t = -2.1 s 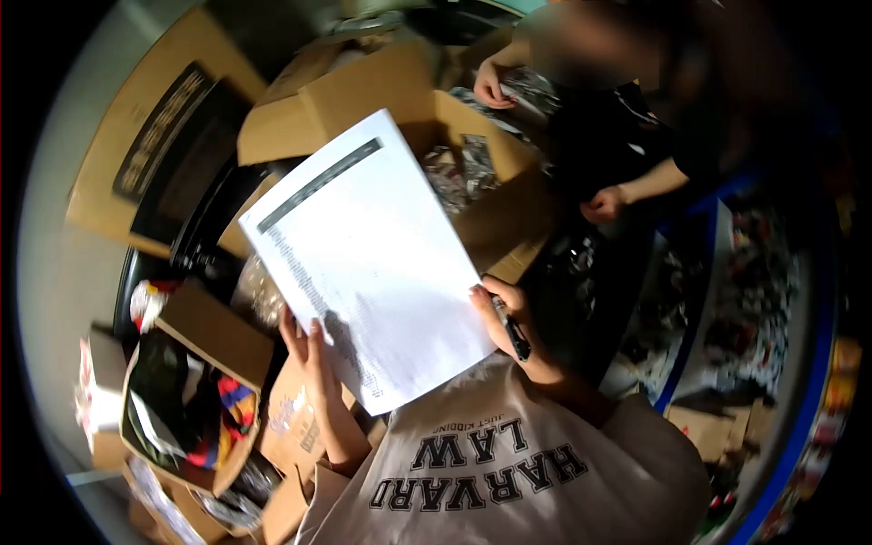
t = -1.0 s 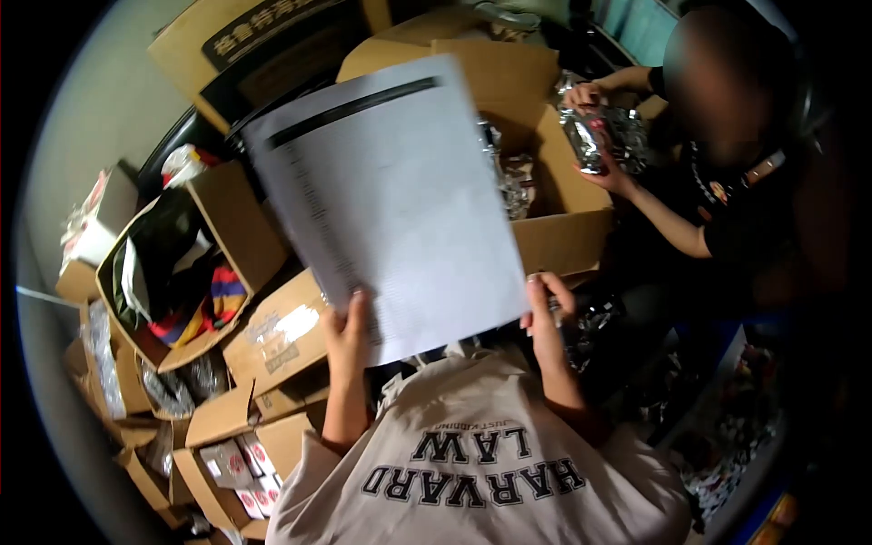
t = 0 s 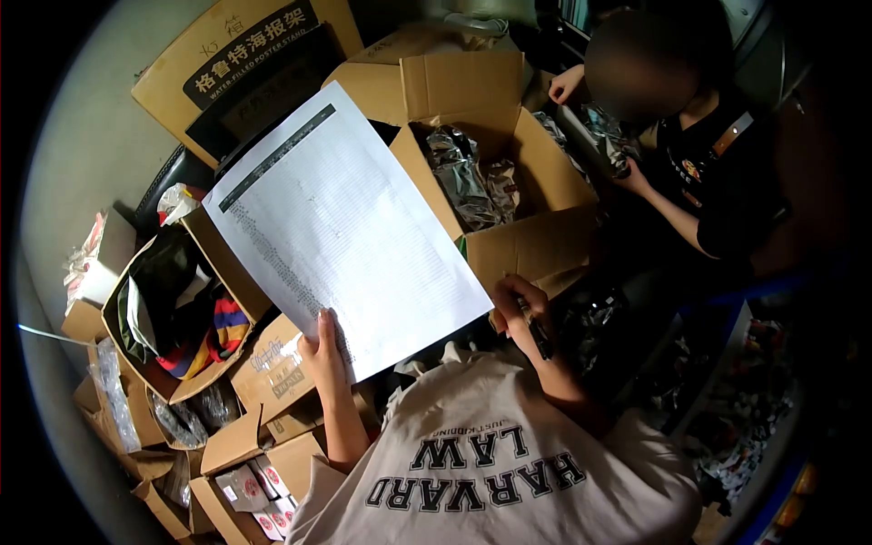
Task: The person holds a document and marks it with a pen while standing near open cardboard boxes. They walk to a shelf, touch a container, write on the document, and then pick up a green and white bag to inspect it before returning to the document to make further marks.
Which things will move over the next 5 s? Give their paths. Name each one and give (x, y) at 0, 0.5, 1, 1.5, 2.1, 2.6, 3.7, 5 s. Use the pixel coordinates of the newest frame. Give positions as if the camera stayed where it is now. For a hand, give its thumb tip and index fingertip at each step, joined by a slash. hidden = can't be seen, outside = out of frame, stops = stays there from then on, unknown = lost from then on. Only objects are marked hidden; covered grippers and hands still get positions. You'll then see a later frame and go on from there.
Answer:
white printed document: (346, 234) (348, 235) (351, 236) (357, 235) (355, 238) (352, 240) (341, 257) (328, 244)
left hand: (320, 312)/(330, 327) (321, 313)/(328, 328) (325, 310)/(330, 323) (325, 310)/(334, 320) (324, 313)/(329, 332) (324, 313)/(328, 330) (321, 327)/(338, 332) (302, 341)/(314, 348)
right hand: (499, 293)/(494, 301) (492, 294)/(489, 301) (487, 296)/(485, 303) (492, 299)/(490, 304) (493, 297)/(491, 305) (491, 298)/(489, 306) (480, 302)/(479, 306) (503, 303)/(501, 309)

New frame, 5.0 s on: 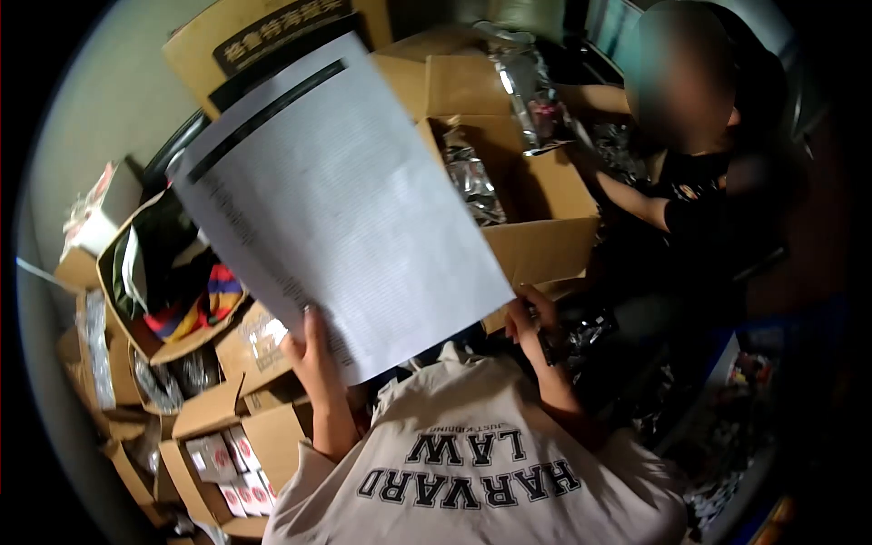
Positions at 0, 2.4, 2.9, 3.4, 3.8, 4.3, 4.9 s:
white printed document: (347, 215) (385, 228) (398, 224) (319, 239) (261, 240) (231, 229) (328, 254)
black pen: (542, 335) hidden hidden (528, 320) (461, 370) (414, 385) (371, 386)
left hand: (306, 310)/(317, 319) (332, 321)/(348, 353) (340, 318)/(356, 350) (274, 336)/(293, 337) (245, 349)/(255, 336) (214, 333)/(230, 327) (294, 310)/(307, 314)

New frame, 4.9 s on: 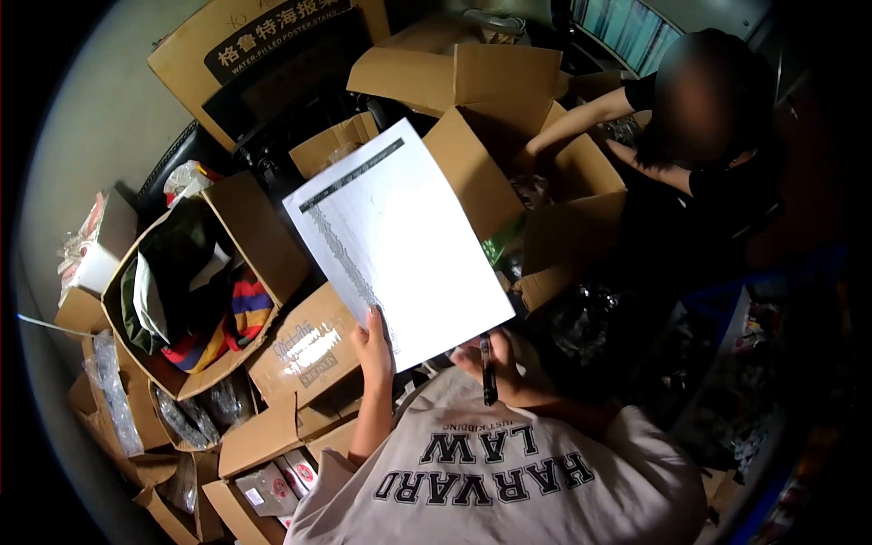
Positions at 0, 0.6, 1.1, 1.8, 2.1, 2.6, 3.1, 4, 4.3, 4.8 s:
white printed document: (401, 245) (396, 270) (381, 283) (377, 285) (369, 288) (371, 288) (371, 287) (451, 247) (489, 212) (502, 209)
black pen: (488, 369) (483, 366) (477, 373) (469, 374) (479, 364) (478, 365) (481, 364) (540, 275) (575, 239) (570, 161)
left hand: (371, 310)/(383, 313) (372, 326)/(384, 328) (362, 346)/(378, 352) (358, 344)/(373, 355) (356, 343)/(370, 348) (348, 342)/(367, 356) (358, 343)/(372, 349) (418, 304)/(425, 333) (452, 261)/(465, 275) (488, 236)/(489, 262)
right hand: (456, 357)/(464, 332) (450, 338)/(448, 349) (437, 353)/(437, 361) (432, 358)/(435, 369) (448, 337)/(449, 346) (451, 337)/(451, 338) (454, 336)/(451, 335) (522, 237)/(522, 253) (556, 207)/(553, 221) (561, 142)/(537, 157)

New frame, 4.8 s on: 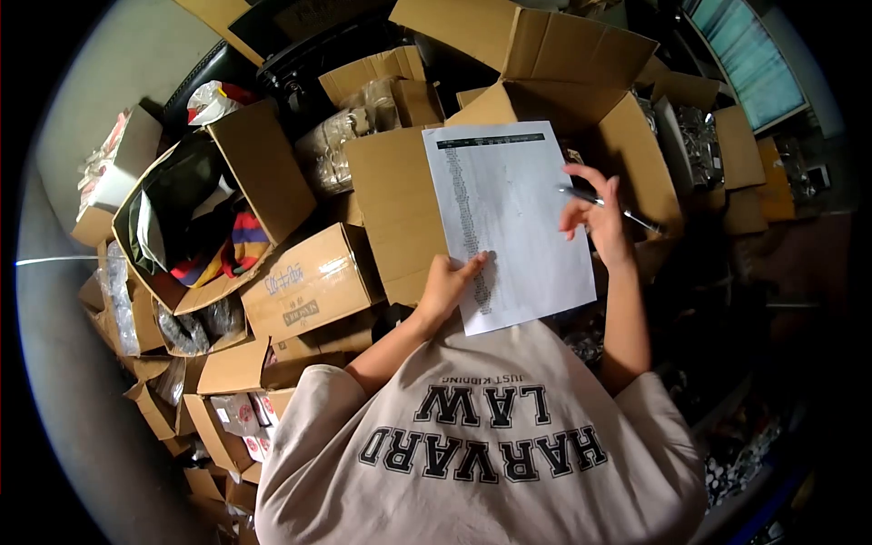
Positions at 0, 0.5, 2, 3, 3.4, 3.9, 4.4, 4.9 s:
white printed document: (511, 225) (513, 206) (542, 213) (542, 212) (539, 214) (539, 217) (557, 232) (565, 245)
black pen: (610, 207) (563, 174) (593, 201) (606, 207) (605, 207) (589, 233) (624, 241) (623, 253)
left hand: (482, 255)/(474, 283) (491, 239)/(488, 272) (506, 238)/(491, 273) (507, 238)/(490, 271) (506, 239)/(489, 271) (508, 241)/(493, 273) (525, 260)/(517, 283) (538, 272)/(530, 297)
right hand: (608, 178)/(570, 184) (585, 153)/(543, 166) (582, 171)/(568, 178) (609, 179)/(585, 180) (608, 179)/(585, 179) (589, 207)/(567, 204) (640, 233)/(616, 225) (630, 232)/(608, 223)

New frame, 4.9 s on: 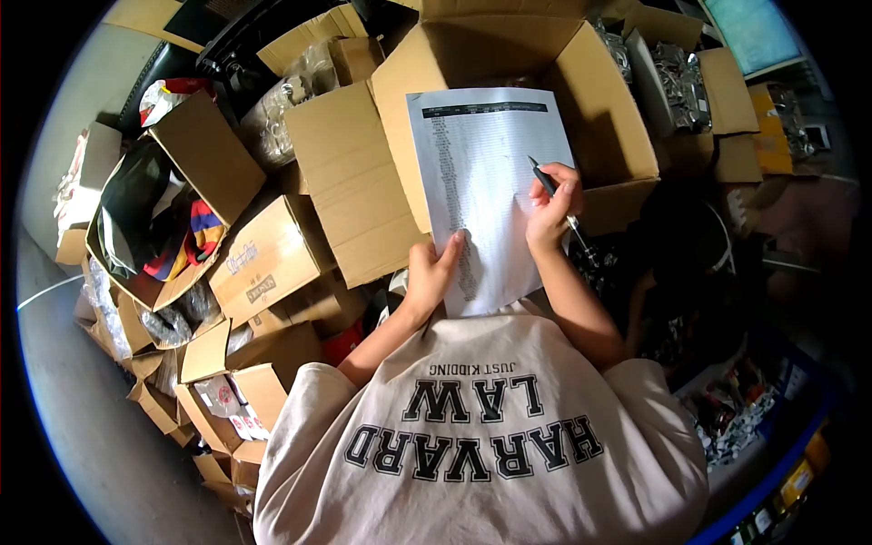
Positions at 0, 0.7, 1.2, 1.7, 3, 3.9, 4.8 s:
white printed document: (493, 199) (498, 189) (572, 305) (592, 506) outside outside outside
black pen: (563, 207) (576, 253) (579, 395) outside outside outside outside
left hand: (460, 234)/(456, 262) (444, 235)/(440, 252) (486, 276)/(477, 273) (560, 442)/(551, 432) outside outside outside
right hand: (568, 182)/(543, 171) (583, 198)/(583, 185) (610, 382)/(627, 372) outside outside outside outside

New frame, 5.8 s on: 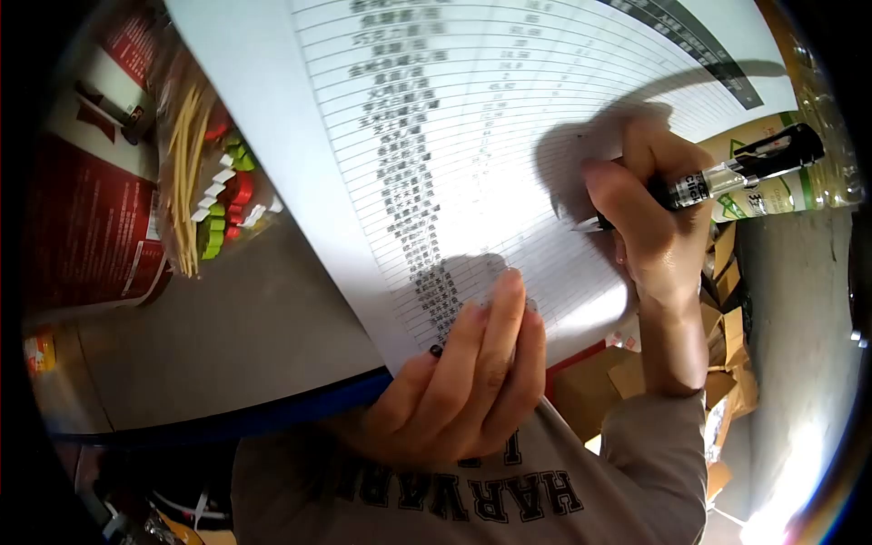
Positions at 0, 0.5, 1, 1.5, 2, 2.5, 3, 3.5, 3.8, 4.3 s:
white printed document: (490, 163) (487, 155) (490, 139) (499, 129) (501, 171) (534, 197) (549, 219) (538, 200) (515, 184) (514, 182)
black pen: (702, 184) (701, 176) (714, 162) (712, 138) (685, 303) (683, 481) (690, 402) (686, 166) (676, 149) (665, 140)
left hand: (539, 367)/(513, 319) (535, 369)/(510, 320) (531, 359)/(512, 308) (466, 377)/(460, 350) (455, 381)/(476, 360) (463, 318)/(468, 313) (474, 333)/(477, 329) (494, 333)/(496, 320) (480, 343)/(479, 322) (499, 333)/(491, 319)
right hand: (598, 171)/(651, 212) (601, 169)/(655, 203) (608, 149)/(663, 185) (612, 117)/(666, 172) (700, 271)/(678, 282) (710, 484)/(722, 489) (710, 411)/(728, 386) (628, 123)/(613, 175) (553, 161)/(605, 191) (577, 127)/(611, 182)

